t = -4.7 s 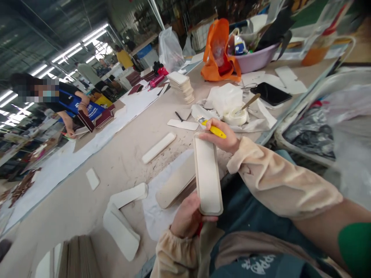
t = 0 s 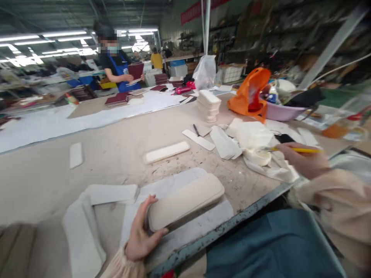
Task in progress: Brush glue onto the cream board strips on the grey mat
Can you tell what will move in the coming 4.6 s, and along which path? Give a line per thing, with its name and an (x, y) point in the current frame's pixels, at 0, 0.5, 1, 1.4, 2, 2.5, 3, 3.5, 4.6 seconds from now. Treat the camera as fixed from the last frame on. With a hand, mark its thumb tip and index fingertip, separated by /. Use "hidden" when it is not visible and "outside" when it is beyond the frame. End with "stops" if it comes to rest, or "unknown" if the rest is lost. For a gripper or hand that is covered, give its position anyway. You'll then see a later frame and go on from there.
yellow-handled glue brush: hidden (241, 182) (175, 202) (188, 194) (236, 177) (174, 200) (222, 178) (187, 198) (239, 179)
left hand: (162, 226)/(150, 199) (166, 232)/(145, 197) (166, 233)/(144, 196) (165, 231)/(144, 196) (165, 228)/(144, 196) (166, 232)/(145, 196) (166, 229)/(145, 196) (166, 230)/(146, 196) (165, 226)/(148, 196)

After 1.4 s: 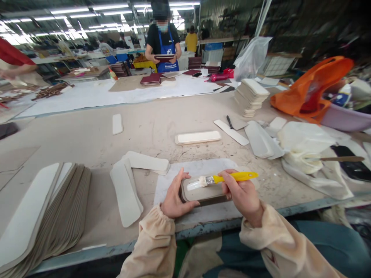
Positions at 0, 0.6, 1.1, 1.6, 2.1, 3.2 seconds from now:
yellow-handled glue brush: (228, 178) (283, 175) (212, 179) (264, 172) (228, 180) (286, 178)
right hand: (223, 171)/(221, 183) (275, 168)/(267, 172) (209, 172)/(207, 181) (259, 165)/(254, 172) (227, 174)/(221, 180) (278, 171)/(273, 180)

